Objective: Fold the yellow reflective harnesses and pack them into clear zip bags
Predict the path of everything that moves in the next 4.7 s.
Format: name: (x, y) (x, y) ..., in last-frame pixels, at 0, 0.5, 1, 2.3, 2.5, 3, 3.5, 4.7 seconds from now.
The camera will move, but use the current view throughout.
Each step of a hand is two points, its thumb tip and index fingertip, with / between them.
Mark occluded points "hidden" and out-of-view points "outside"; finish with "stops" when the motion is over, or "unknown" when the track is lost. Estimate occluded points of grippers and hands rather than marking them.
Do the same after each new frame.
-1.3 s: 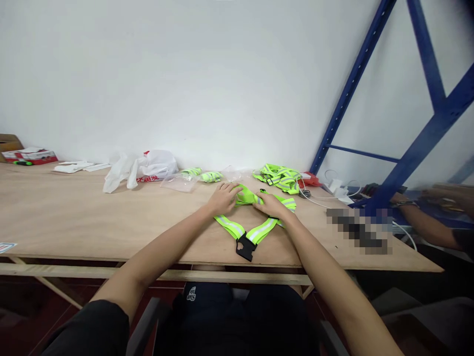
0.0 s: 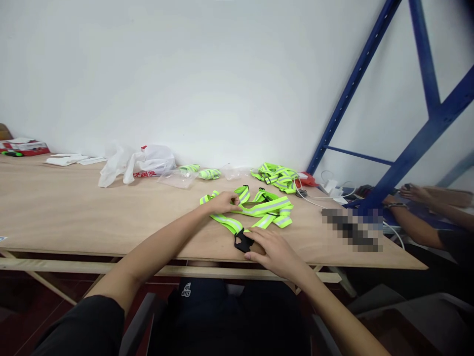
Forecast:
yellow reflective harness with black buckle: (254, 211) (247, 198) (254, 194) (250, 201) (251, 201) (252, 203) (251, 208) (249, 220)
left hand: (243, 209)/(235, 207) (228, 193)/(226, 194) (221, 189)/(223, 186) (226, 180)/(218, 189) (233, 188)/(225, 194) (217, 218)/(217, 215) (189, 247)/(192, 235) (177, 205)/(173, 206)
right hand: (245, 253)/(243, 236) (257, 234)/(254, 232) (307, 229)/(298, 218) (272, 223)/(270, 227) (259, 228)/(253, 219) (267, 230)/(257, 221) (273, 226)/(260, 221) (280, 231)/(259, 226)

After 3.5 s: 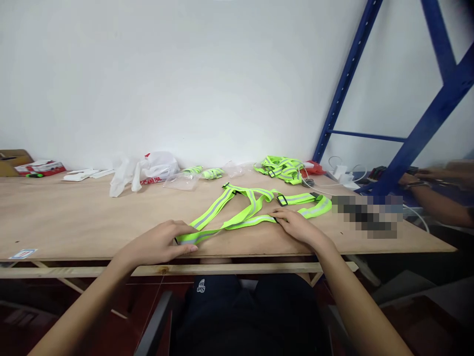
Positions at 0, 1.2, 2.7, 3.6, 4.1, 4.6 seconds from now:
yellow reflective harness with black buckle: (254, 204) (254, 215) (252, 211) (239, 210) (246, 200) (249, 201)
left hand: (195, 246)/(199, 235) (180, 207)/(178, 209) (225, 201)/(220, 199) (179, 167)/(180, 161) (198, 186)/(200, 179) (236, 229)/(244, 218)
right hand: (280, 219)/(266, 216) (286, 223)/(265, 221) (282, 219)/(266, 217) (279, 216)/(268, 210) (285, 204)/(273, 201) (278, 209)/(268, 198)

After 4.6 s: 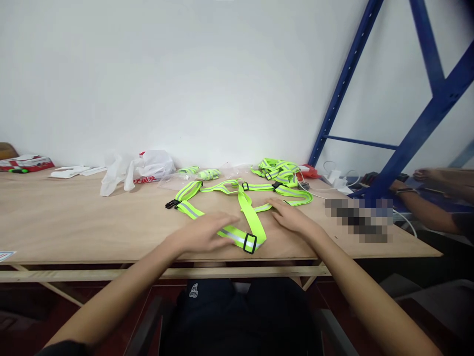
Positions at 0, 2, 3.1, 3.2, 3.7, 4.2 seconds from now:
yellow reflective harness with black buckle: (245, 204) (245, 205) (246, 210) (247, 210) (236, 183) (244, 173)
left hand: (231, 233)/(239, 221) (194, 235)/(196, 231) (192, 233)/(192, 227) (192, 231)/(192, 229) (171, 163)/(169, 172) (158, 140)/(163, 124)
right hand: (274, 212)/(264, 201) (284, 227)/(283, 231) (270, 248)/(266, 247) (271, 235)/(266, 238) (283, 177)/(292, 183) (323, 148)/(309, 141)

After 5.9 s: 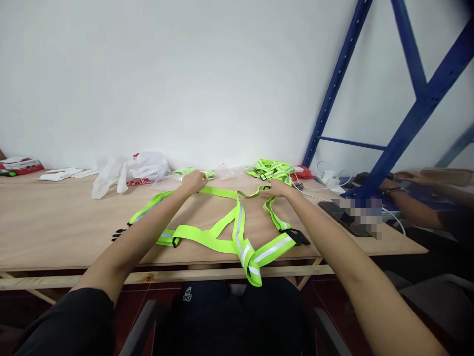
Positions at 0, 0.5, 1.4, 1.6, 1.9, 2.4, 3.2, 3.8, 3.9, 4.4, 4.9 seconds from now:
yellow reflective harness with black buckle: (238, 215) (237, 215) (231, 208) (231, 209) (232, 208) (232, 209) (228, 208) (222, 208) (222, 209) (219, 209) (217, 209)
left hand: (207, 180)/(206, 182) (222, 273)/(230, 242) (237, 260)/(237, 232) (240, 264)/(238, 229) (241, 264)/(237, 230) (241, 262)/(235, 230) (249, 261)/(244, 234) (245, 260)/(235, 234) (245, 262)/(235, 235) (238, 257)/(226, 242) (235, 255)/(227, 235)
right hand: (261, 190)/(266, 183) (276, 257)/(264, 238) (249, 244)/(236, 226) (249, 235)/(238, 220) (259, 227)/(252, 215) (266, 228)/(258, 218) (265, 237)/(259, 230) (270, 225)/(262, 218) (271, 224)/(262, 219) (271, 229)/(267, 229) (280, 228)/(277, 232)

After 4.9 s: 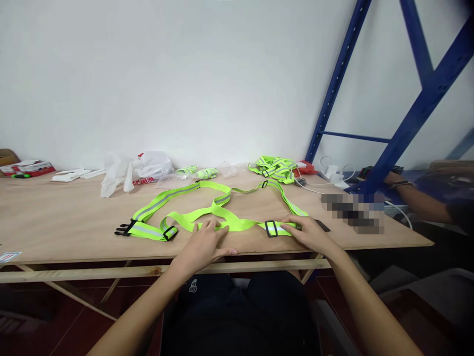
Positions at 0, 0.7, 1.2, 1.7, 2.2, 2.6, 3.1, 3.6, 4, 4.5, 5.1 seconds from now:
yellow reflective harness with black buckle: (220, 206) (216, 205) (215, 206) (226, 205) (226, 204) (230, 202) (230, 202) (230, 202) (228, 201) (231, 199) (236, 203)
left hand: (238, 249)/(230, 231) (229, 246)/(220, 231) (230, 240)/(229, 232) (221, 243)/(231, 237) (160, 228)/(163, 222) (158, 232)/(152, 231) (154, 228)/(151, 227) (246, 254)/(247, 231) (250, 251)/(250, 221) (246, 216)/(244, 197) (246, 202)/(242, 198)
right hand: (281, 223)/(279, 227) (290, 227)/(287, 230) (325, 220)/(322, 220) (318, 218)/(317, 216) (279, 234)/(272, 227) (284, 230)/(278, 220) (291, 225)/(285, 220) (291, 224)/(285, 222) (280, 222)/(274, 208) (253, 242)/(245, 229) (253, 241)/(245, 231)

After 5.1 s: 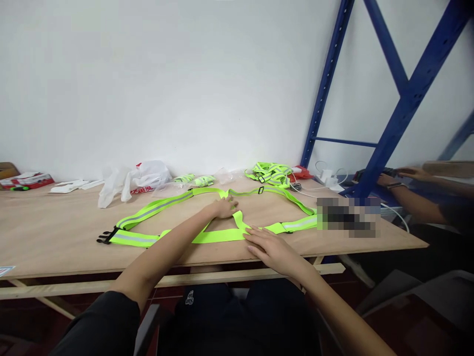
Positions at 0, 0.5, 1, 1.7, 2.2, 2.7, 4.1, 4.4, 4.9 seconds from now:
yellow reflective harness with black buckle: (232, 210) (232, 210) (234, 211) (233, 208) (233, 209) (232, 209) (222, 201) stops
left hand: (242, 208)/(238, 204) (241, 209)/(236, 199) (243, 199)/(235, 196) (242, 201)/(239, 195) (242, 201)/(239, 195) (242, 201)/(240, 198) (122, 232)/(116, 232) (113, 232)/(106, 236) (123, 208)/(125, 203)
right hand: (248, 247)/(241, 237) (252, 246)/(245, 239) (253, 247)/(245, 240) (262, 192)/(258, 184) (261, 197)/(259, 193) (255, 196)/(254, 189) (261, 249)/(253, 240) (260, 249)/(254, 240) (205, 275)/(201, 248)

